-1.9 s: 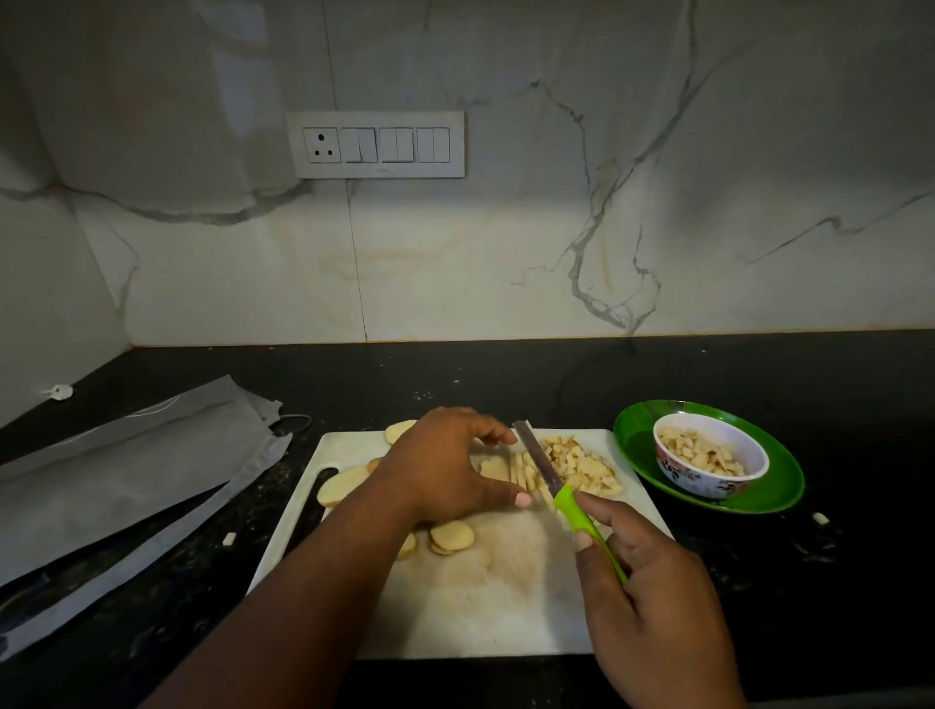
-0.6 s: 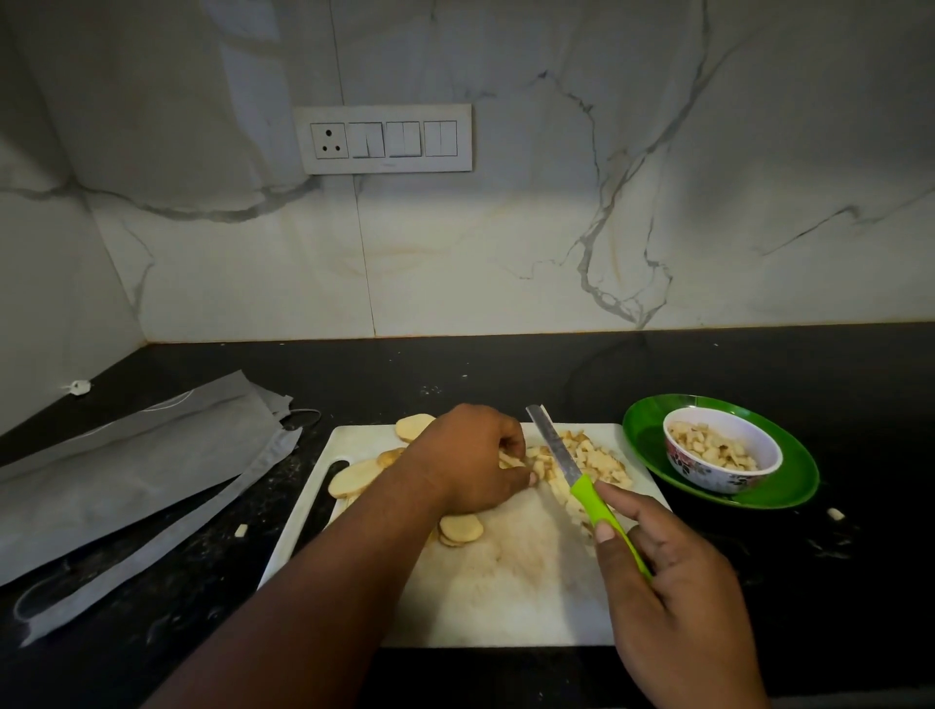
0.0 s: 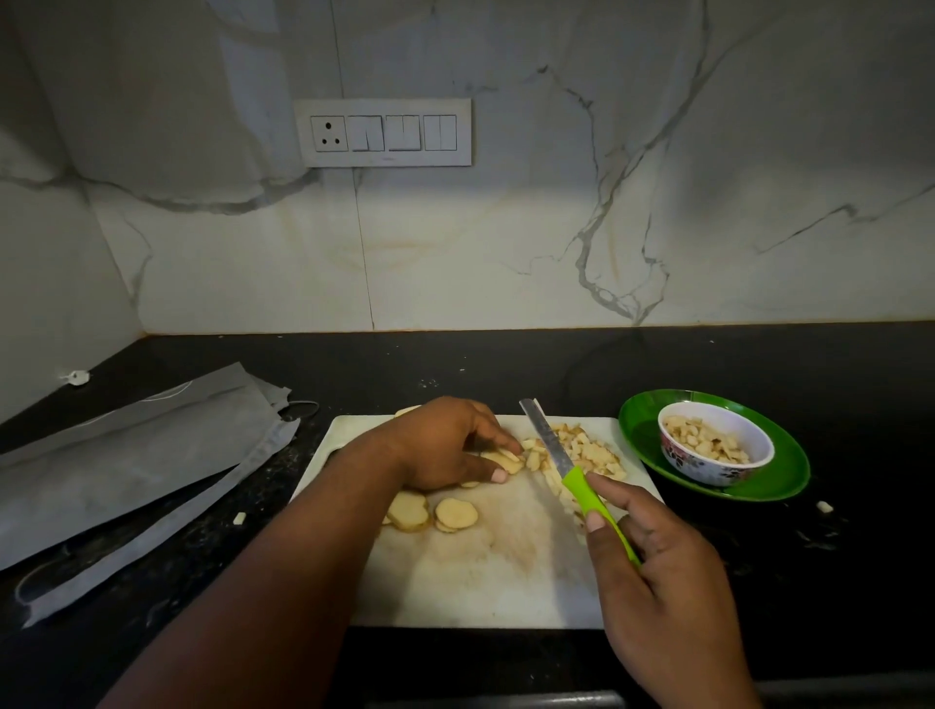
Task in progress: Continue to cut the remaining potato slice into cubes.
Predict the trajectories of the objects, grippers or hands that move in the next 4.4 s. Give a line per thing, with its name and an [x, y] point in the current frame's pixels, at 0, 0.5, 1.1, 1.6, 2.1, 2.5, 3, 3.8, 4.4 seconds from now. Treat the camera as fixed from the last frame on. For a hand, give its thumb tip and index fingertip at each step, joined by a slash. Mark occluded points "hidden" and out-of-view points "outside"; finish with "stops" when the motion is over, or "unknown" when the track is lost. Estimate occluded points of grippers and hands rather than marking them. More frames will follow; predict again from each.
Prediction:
green-handled knife: [574, 478] [573, 480] [571, 481] [570, 481] [551, 491] [546, 483] [523, 489] [520, 489] [547, 499]
left hand: [505, 473]/[524, 447] [513, 463]/[513, 425] [525, 473]/[526, 435] [527, 467]/[522, 457] [497, 453]/[506, 433] [504, 458]/[506, 438] [504, 469]/[502, 446] [501, 463]/[502, 454] [492, 453]/[504, 445]
right hand: [587, 517]/[579, 475] [586, 515]/[579, 471] [583, 517]/[572, 475] [582, 518]/[571, 477] [555, 515]/[553, 460] [548, 505]/[548, 444] [520, 513]/[515, 453] [514, 521]/[507, 456] [542, 521]/[534, 454]

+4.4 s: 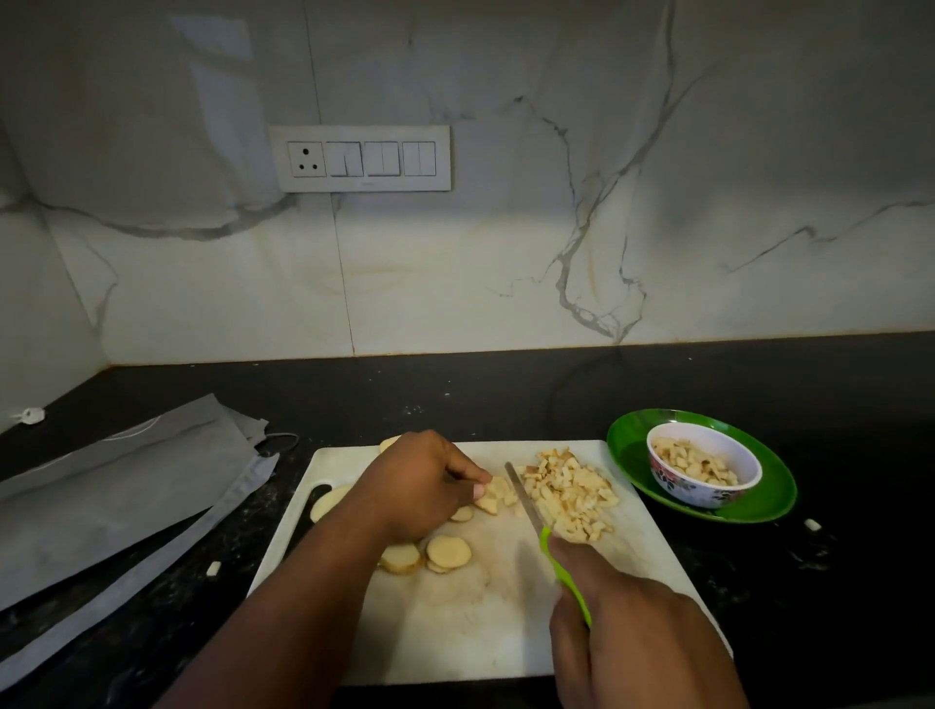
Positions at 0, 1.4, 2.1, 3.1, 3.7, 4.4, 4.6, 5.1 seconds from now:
green-handled knife: [545, 537] [532, 531] [530, 543] [543, 566] [522, 541] [513, 545] [513, 535] [532, 543]
large oval potato slice: [329, 504] [329, 504] [329, 504] [329, 504] [326, 511] [323, 519] [332, 501] [361, 425]
left hand: [482, 483]/[495, 475] [490, 499]/[481, 493] [470, 495]/[484, 487] [469, 486]/[483, 487] [410, 419]/[416, 422] [367, 520]/[353, 478] [363, 515]/[352, 481] [369, 420]/[367, 391]
right hand: [540, 560]/[528, 488] [525, 583]/[498, 518] [527, 573]/[514, 502] [535, 604]/[526, 520] [510, 575]/[505, 506] [505, 572]/[499, 501] [499, 611]/[493, 543] [523, 630]/[511, 563]

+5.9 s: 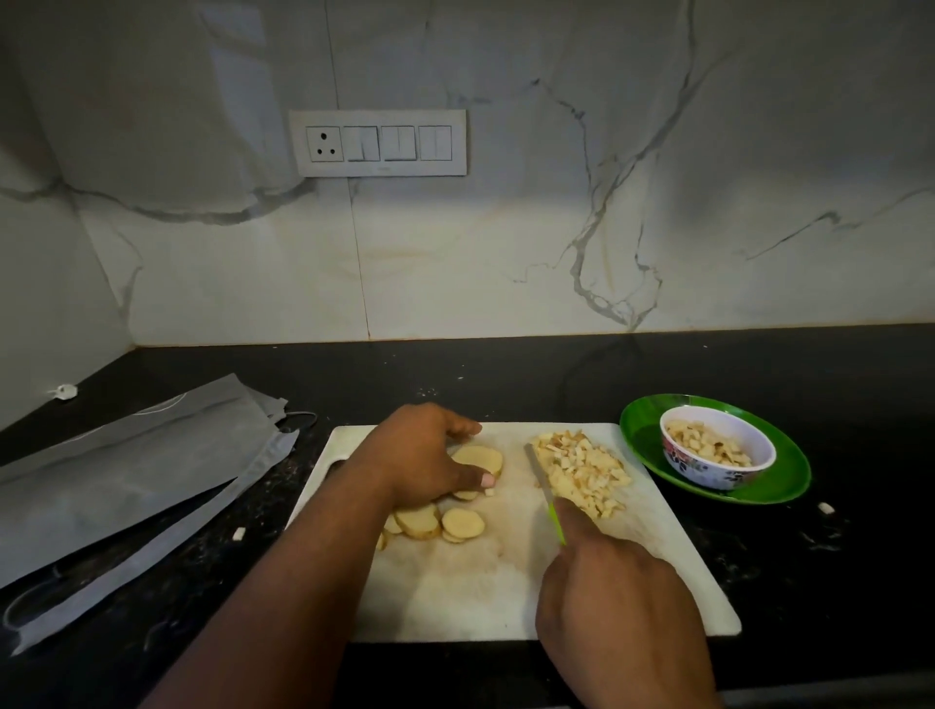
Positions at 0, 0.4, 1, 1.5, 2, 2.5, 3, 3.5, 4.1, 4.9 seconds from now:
green-handled knife: [552, 506] [537, 482] [536, 494] [526, 489] [515, 481] [511, 471] [513, 468] [520, 487] [507, 483] [514, 526]
left hand: [492, 479]/[481, 424] [488, 473]/[486, 439] [496, 469]/[487, 441] [496, 467]/[487, 440] [496, 467]/[481, 450] [496, 470]/[475, 458] [483, 467]/[479, 456] [484, 464]/[464, 455] [476, 462]/[462, 458] [473, 470]/[464, 462]
right hand: [543, 536]/[545, 459] [535, 496]/[533, 444] [530, 514]/[522, 468] [522, 515]/[516, 476] [516, 508]/[509, 471] [509, 493]/[501, 460] [516, 508]/[505, 476] [528, 544]/[516, 513] [515, 519]/[500, 486] [520, 595]/[508, 562]

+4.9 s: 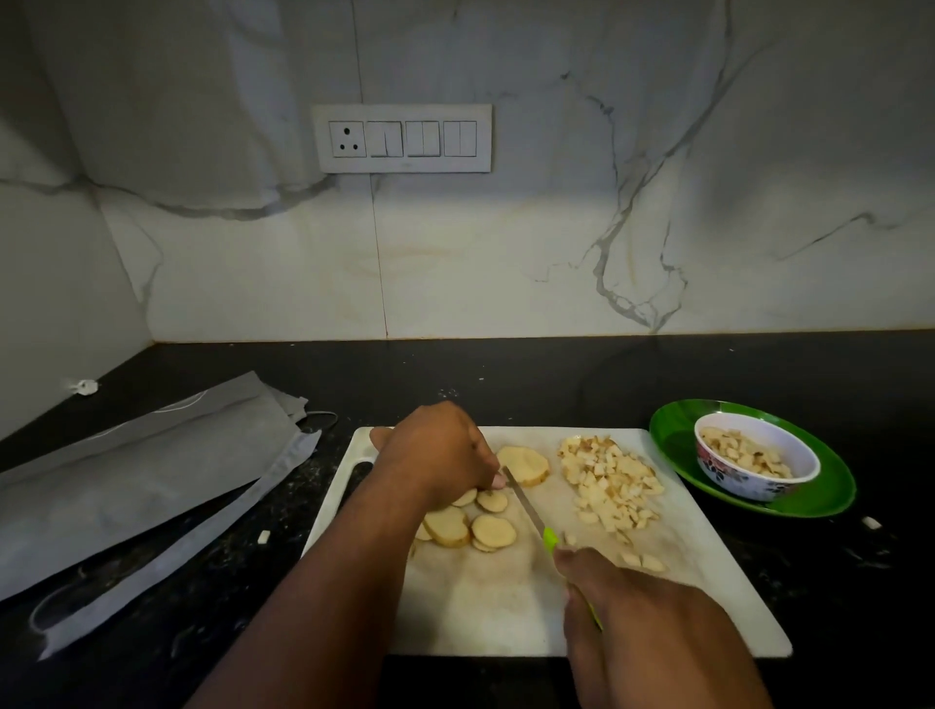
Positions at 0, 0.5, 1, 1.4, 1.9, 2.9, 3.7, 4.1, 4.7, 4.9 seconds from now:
green-handled knife: [549, 537] [528, 491] [531, 490] [539, 501] [552, 490] [538, 493] [536, 505] [539, 516] [550, 530] [550, 529]
left hand: [499, 475]/[490, 467] [490, 478]/[480, 390] [484, 472]/[462, 364] [496, 457]/[491, 382] [506, 450]/[491, 392] [495, 475]/[494, 416] [499, 470]/[498, 403] [500, 487]/[489, 424] [512, 475]/[508, 439] [549, 445]/[519, 439]
right hand: [558, 610]/[543, 574] [526, 517]/[515, 485] [528, 515]/[519, 482] [535, 526]/[535, 495] [554, 518]/[542, 492] [536, 524]/[527, 491] [537, 536]/[526, 509] [539, 546]/[531, 515] [546, 566]/[534, 513] [553, 582]/[535, 520]

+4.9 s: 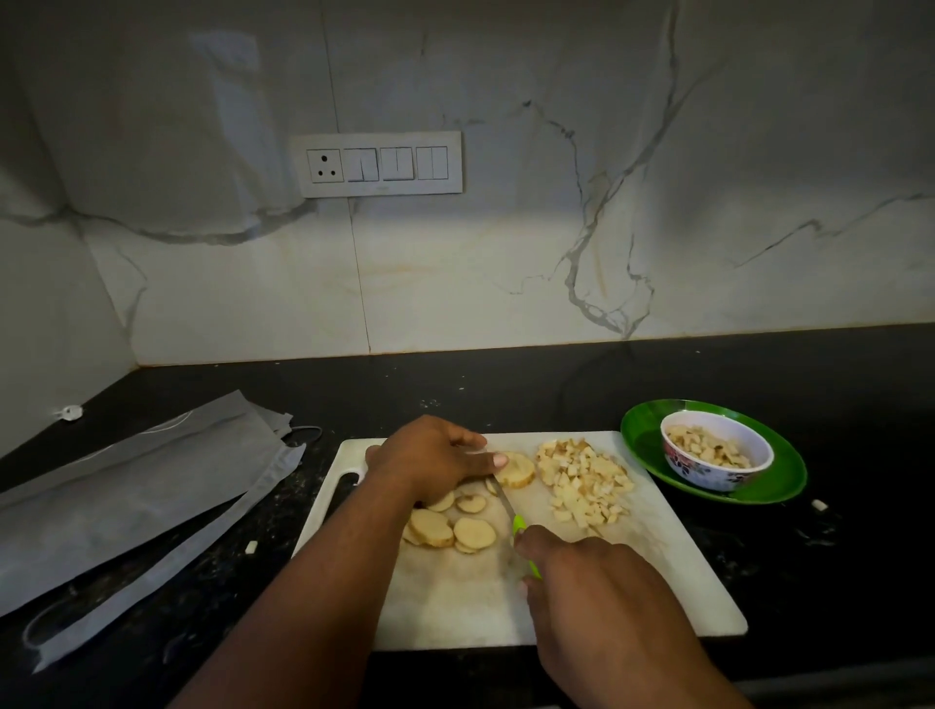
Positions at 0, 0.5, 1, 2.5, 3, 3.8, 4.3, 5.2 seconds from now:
green-handled knife: [520, 523] [521, 522] [520, 525] [576, 481] [574, 481] [574, 482] [574, 501] [565, 507]
left hand: [520, 446]/[495, 443] [511, 457]/[480, 434] [475, 490]/[471, 444] [523, 491]/[501, 430] [529, 493]/[522, 441] [539, 495]/[533, 452] [501, 496]/[491, 449] [518, 498]/[517, 466]
right hand: [524, 572]/[507, 516] [520, 563]/[510, 514] [521, 551]/[514, 480] [585, 523]/[579, 475] [585, 524]/[581, 477] [582, 520]/[568, 477] [585, 612]/[582, 551] [570, 583]/[561, 525]

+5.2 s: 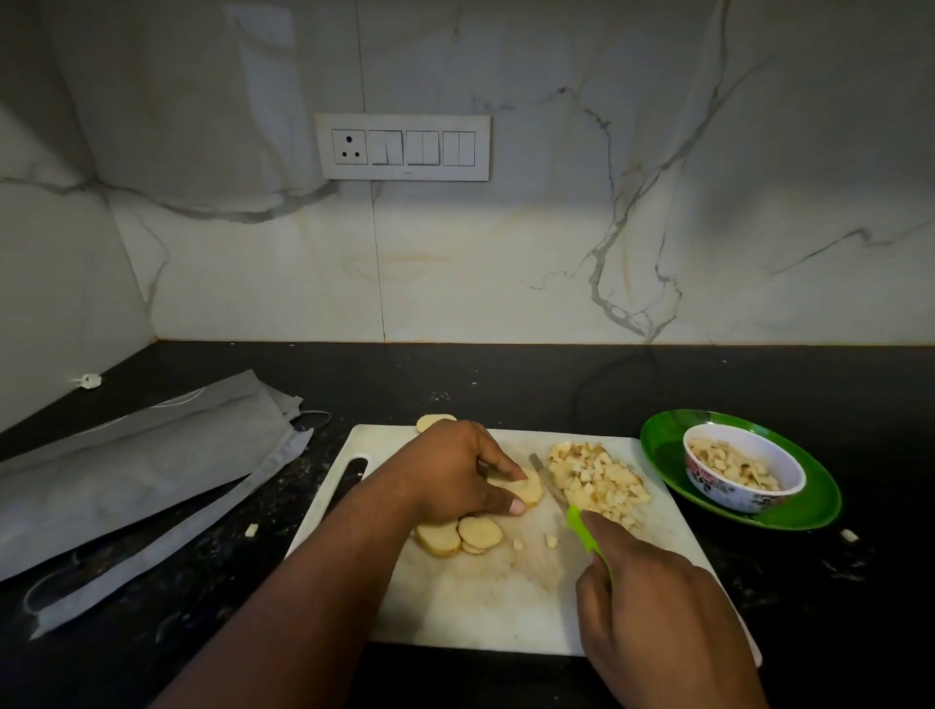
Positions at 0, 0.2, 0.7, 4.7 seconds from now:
green-handled knife: [574, 516] [579, 511] [552, 498] [556, 543]
left hand: [524, 502]/[526, 468] [526, 499]/[530, 461] [526, 494]/[532, 485] [500, 489]/[503, 481]
right hand: [574, 596]/[568, 534] [576, 529]/[573, 452] [547, 510]/[541, 461] [550, 555]/[549, 479]

